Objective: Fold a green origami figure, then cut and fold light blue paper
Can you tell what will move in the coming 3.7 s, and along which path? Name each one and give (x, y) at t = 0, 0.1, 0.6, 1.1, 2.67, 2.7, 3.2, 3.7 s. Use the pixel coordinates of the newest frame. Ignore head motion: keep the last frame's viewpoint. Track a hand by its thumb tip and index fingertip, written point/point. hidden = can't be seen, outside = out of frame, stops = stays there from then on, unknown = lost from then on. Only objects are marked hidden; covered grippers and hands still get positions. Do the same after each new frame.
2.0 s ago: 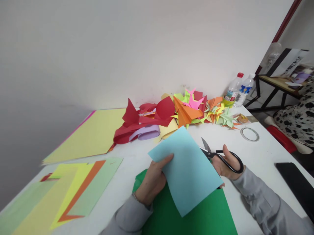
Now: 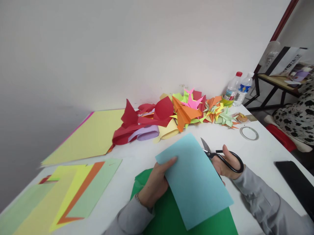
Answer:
small light blue paper square: (194, 180) (194, 179) (192, 177) (195, 180) (164, 149) (165, 155) (198, 167) (199, 174)
black-handled scissors: (216, 155) (215, 155) (217, 154) (215, 155) (222, 148) (222, 147) (225, 144) (217, 165)
left hand: (177, 157)/(176, 150) (178, 158)/(176, 151) (176, 157)/(175, 152) (178, 158)/(176, 152) (153, 158)/(154, 153) (153, 158)/(154, 153) (198, 209)/(198, 177) (209, 177)/(214, 156)
right hand: (221, 143)/(200, 170) (221, 144)/(201, 173) (223, 142)/(200, 169) (221, 144)/(201, 165) (223, 151)/(204, 140) (221, 152)/(205, 136) (213, 149)/(213, 131) (206, 174)/(200, 148)

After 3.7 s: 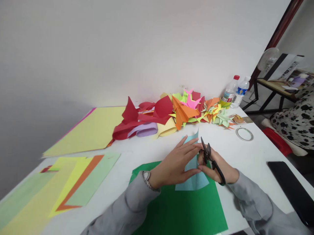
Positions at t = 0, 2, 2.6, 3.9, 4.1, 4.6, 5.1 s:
small light blue paper square: (192, 168) (175, 169) (194, 138) (167, 137) (165, 139) (168, 140) (172, 142)
black-handled scissors: (210, 160) (213, 153) (229, 151) (214, 144) (207, 152) (205, 155) (206, 155)
right hand: (198, 169)/(195, 144) (202, 153)/(203, 139) (213, 148)/(221, 137) (206, 143)/(204, 138) (206, 145)/(191, 149) (207, 143)/(187, 156) (207, 145)/(188, 155)

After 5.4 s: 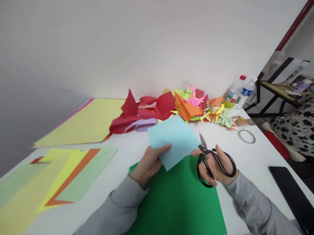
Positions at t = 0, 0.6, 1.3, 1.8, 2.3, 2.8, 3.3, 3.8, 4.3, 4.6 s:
small light blue paper square: (173, 140) (171, 139) (173, 138) (176, 145) (175, 148) (174, 145) (171, 141) (172, 140) (169, 139) (167, 138)
black-handled scissors: (210, 156) (210, 156) (210, 159) (211, 159) (210, 159) (209, 159) (209, 160) (210, 160) (215, 156) (217, 158)
left hand: (171, 145)/(169, 136) (169, 143)/(165, 134) (170, 146)/(167, 134) (166, 143)/(166, 137) (162, 141)/(163, 140) (170, 145)/(167, 135) (169, 145)/(166, 133) (169, 145)/(166, 134) (166, 143)/(163, 133) (162, 139)/(160, 132)
right hand: (214, 144)/(190, 156) (218, 142)/(190, 156) (218, 146)/(209, 186) (219, 151)/(209, 187) (217, 154)/(206, 181) (214, 155)/(201, 178) (219, 152)/(208, 185) (219, 152)/(208, 188) (225, 146)/(196, 142) (228, 149)/(195, 147)

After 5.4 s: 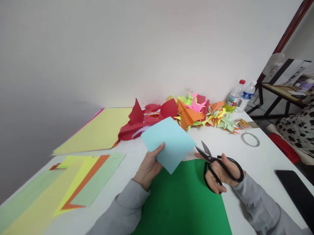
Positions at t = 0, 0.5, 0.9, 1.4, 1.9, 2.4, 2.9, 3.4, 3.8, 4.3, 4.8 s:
small light blue paper square: (169, 143) (169, 143) (170, 144) (175, 146) (179, 147) (178, 148) (177, 147) (179, 147) (172, 143) (177, 149) (177, 150)
black-handled scissors: (215, 163) (216, 163) (215, 163) (215, 164) (216, 163) (216, 161) (215, 160) (215, 160) (224, 151) (220, 146) (238, 148)
left hand: (165, 144)/(164, 138) (165, 143)/(164, 138) (167, 144)/(165, 137) (172, 150)/(171, 139) (175, 150)/(172, 141) (175, 150)/(172, 142) (175, 149)/(172, 142) (177, 151)/(175, 143) (172, 148)/(168, 141) (176, 150)/(174, 141) (175, 152)/(175, 140)
right hand: (221, 151)/(192, 157) (222, 150)/(193, 159) (221, 150)/(197, 175) (221, 151)/(218, 197) (222, 151)/(216, 195) (222, 149)/(214, 190) (223, 148)/(215, 187) (223, 148)/(214, 188) (233, 139)/(204, 144) (220, 149)/(222, 141) (236, 149)/(240, 144)

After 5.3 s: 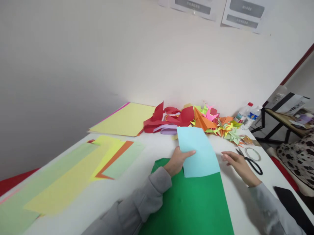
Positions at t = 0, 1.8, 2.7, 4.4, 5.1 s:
small light blue paper square: (197, 151) (212, 140) (204, 159) (211, 148) (208, 149)
left hand: (197, 152)/(195, 145) (177, 139)/(175, 128) (196, 158)/(199, 153) (195, 153)/(197, 153) (191, 148)/(186, 138)
right hand: (225, 156)/(223, 156) (226, 151)/(225, 149) (216, 154)/(216, 149) unknown

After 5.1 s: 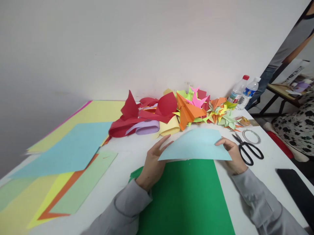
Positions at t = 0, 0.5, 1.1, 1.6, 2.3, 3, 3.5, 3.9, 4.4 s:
left hand: (173, 149)/(169, 135) (177, 152)/(177, 145) (177, 155)/(178, 149) (180, 153)/(180, 151) (179, 151)/(170, 142) (178, 147)/(175, 145) stops
right hand: (214, 152)/(217, 146) (212, 156)/(214, 147) (212, 155)/(211, 150) (213, 148)/(212, 147) (211, 146)/(220, 136) (215, 143)/(215, 149) (217, 141)/(218, 151) (218, 140)/(220, 151) (217, 141)/(216, 149)

